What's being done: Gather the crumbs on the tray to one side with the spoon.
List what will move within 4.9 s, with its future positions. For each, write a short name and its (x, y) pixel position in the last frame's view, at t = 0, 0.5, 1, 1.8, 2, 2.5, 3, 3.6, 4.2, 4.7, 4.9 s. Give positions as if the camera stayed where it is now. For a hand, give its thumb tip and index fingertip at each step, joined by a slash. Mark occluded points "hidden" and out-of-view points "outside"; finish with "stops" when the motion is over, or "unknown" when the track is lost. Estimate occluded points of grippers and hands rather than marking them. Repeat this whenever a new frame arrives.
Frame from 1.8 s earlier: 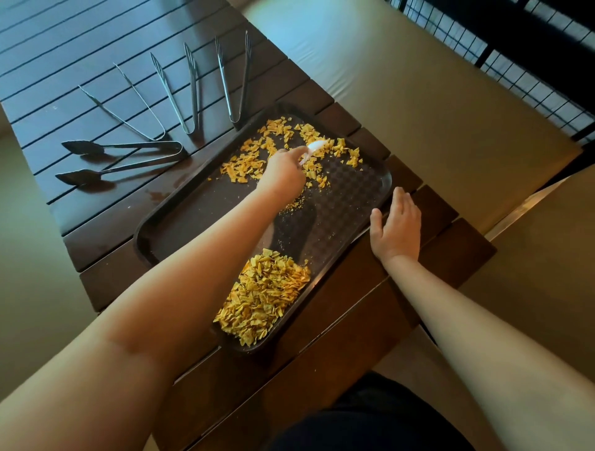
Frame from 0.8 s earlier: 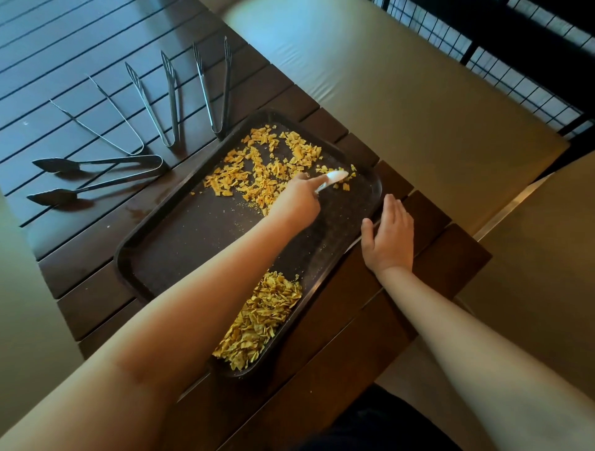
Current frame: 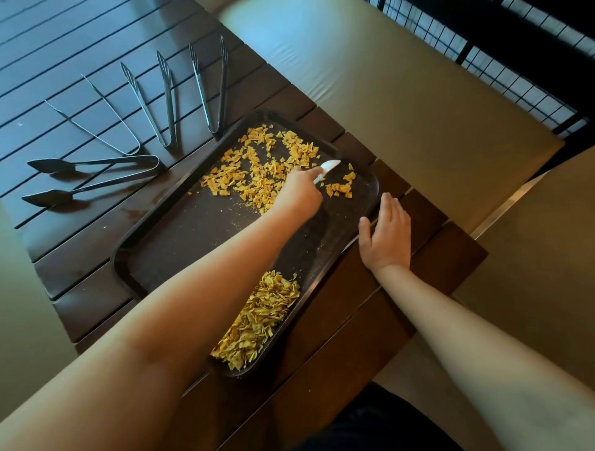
white plastic spoon: (324, 169) (310, 185) (348, 190) (337, 205) (321, 233) (336, 213) (318, 210) (320, 232) (297, 243) (280, 261) (287, 251)
left hand: (307, 190)/(318, 164) (294, 206)/(301, 180) (326, 202)/(340, 181) (311, 209)/(330, 197) (294, 232)/(314, 226) (312, 216)/(330, 205) (296, 215)/(312, 204) (299, 232)/(317, 222) (280, 243)/(291, 234) (263, 261)/(274, 256) (269, 251)/(281, 245)

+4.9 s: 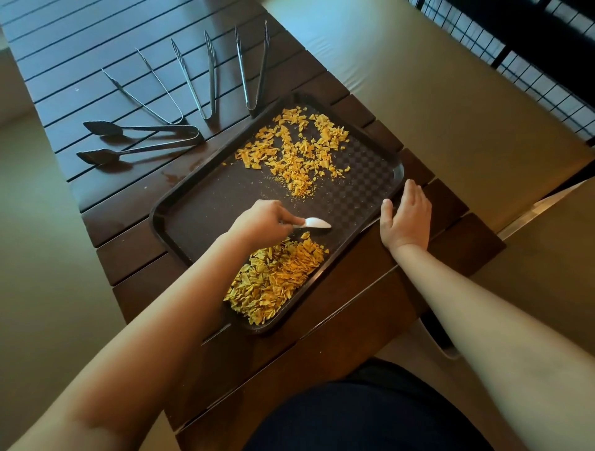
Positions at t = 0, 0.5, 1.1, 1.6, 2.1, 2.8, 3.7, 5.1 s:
white plastic spoon: (311, 223) (312, 234) (273, 171) (297, 207) (298, 217) (308, 211) (296, 197) (290, 238)
left hand: (295, 221)/(305, 218) (292, 229)/(309, 227) (260, 181)/(267, 171) (280, 207)/(289, 200) (281, 218)/(291, 212) (288, 210)/(302, 207) (281, 203)/(290, 194) (272, 240)/(283, 235)

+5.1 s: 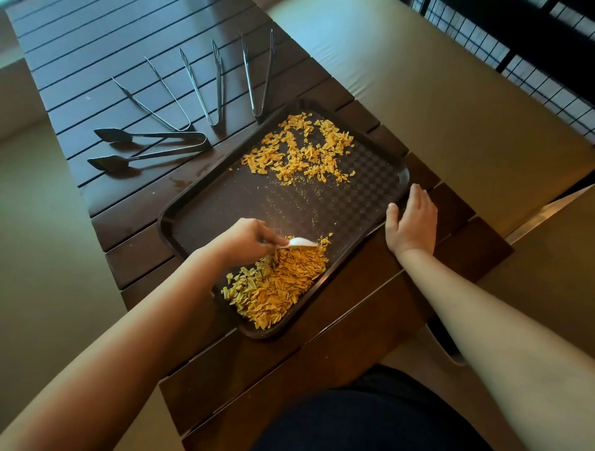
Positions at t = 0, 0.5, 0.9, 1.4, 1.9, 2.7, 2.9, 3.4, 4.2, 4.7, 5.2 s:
white plastic spoon: (296, 243) (311, 238) (291, 228) (304, 245) (266, 168) (276, 173) (300, 199) (298, 182) (297, 218) (284, 209) (317, 196)
left hand: (278, 244)/(289, 239) (296, 237)/(304, 236) (272, 232)/(284, 225) (288, 244)/(298, 241) (256, 185)/(260, 171) (267, 186)/(270, 178) (287, 205)/(292, 197) (282, 196)/(291, 183) (279, 223)/(289, 215) (267, 218)/(274, 208) (297, 203)/(311, 195)

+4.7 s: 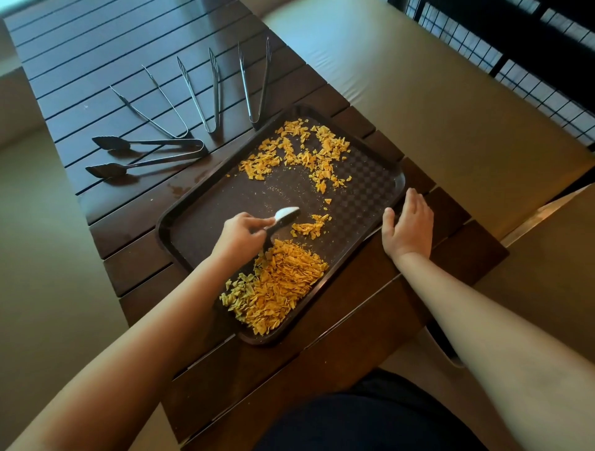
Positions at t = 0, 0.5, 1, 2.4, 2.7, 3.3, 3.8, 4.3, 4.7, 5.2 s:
white plastic spoon: (282, 215) (314, 202) (294, 217) (313, 228) (297, 224) (282, 227) (293, 243) (285, 172) (298, 153) (307, 169)
left hand: (265, 224)/(272, 214) (294, 209)/(308, 201) (274, 220)/(287, 214) (300, 229)/(307, 223) (283, 226)/(291, 220) (266, 229)/(274, 224) (277, 243)/(286, 238) (268, 184)/(277, 166) (285, 165)/(294, 146) (289, 177)/(303, 162)
right hand: (388, 206)/(411, 188) (388, 207)/(411, 188) (388, 207)/(412, 189) (389, 207)/(412, 188) (388, 207)/(411, 189) (388, 207)/(412, 189) (388, 207)/(411, 189) (395, 194)/(411, 174) stops

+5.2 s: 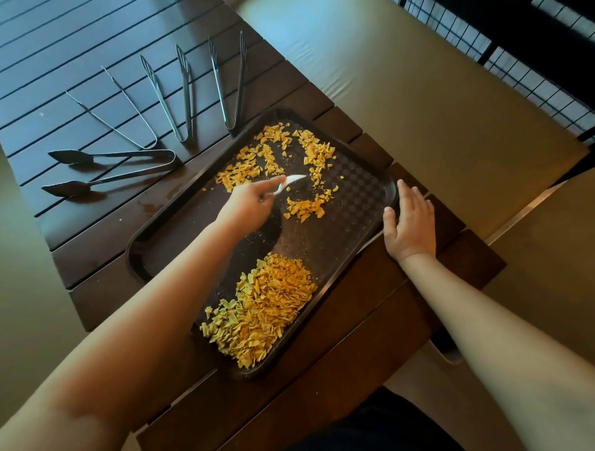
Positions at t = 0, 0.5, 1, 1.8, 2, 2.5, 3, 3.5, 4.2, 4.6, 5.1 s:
white plastic spoon: (289, 180) (303, 215) (287, 206) (305, 204) (300, 183) (318, 194) (296, 200) (297, 242) (290, 248) (286, 222) (289, 203)
left hand: (270, 191)/(284, 173) (279, 213)/(302, 204) (264, 216)/(279, 200) (285, 208)/(300, 199) (283, 192)/(295, 178) (297, 198)/(312, 188) (278, 206)/(290, 194) (276, 241)/(293, 233) (269, 245)/(286, 236) (267, 228)/(278, 216) (270, 211)/(281, 197)

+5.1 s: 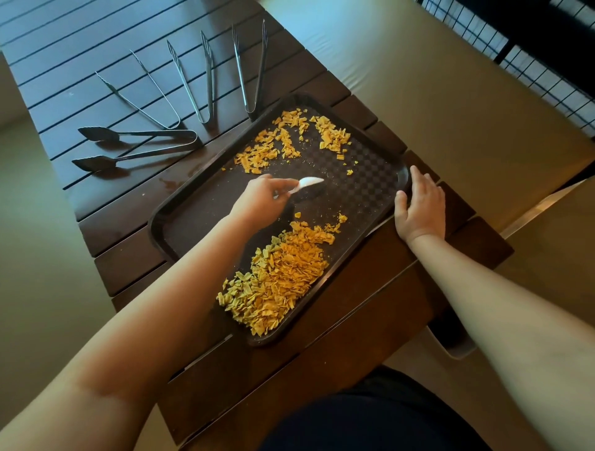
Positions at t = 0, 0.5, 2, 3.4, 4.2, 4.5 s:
white plastic spoon: (305, 183) (308, 239) (309, 228) (287, 214) (303, 223) (300, 147)
left hand: (286, 189)/(297, 178) (295, 233)/(304, 230) (293, 225)/(305, 221) (273, 217)/(281, 212) (286, 221)/(297, 216) (282, 159)/(293, 151)

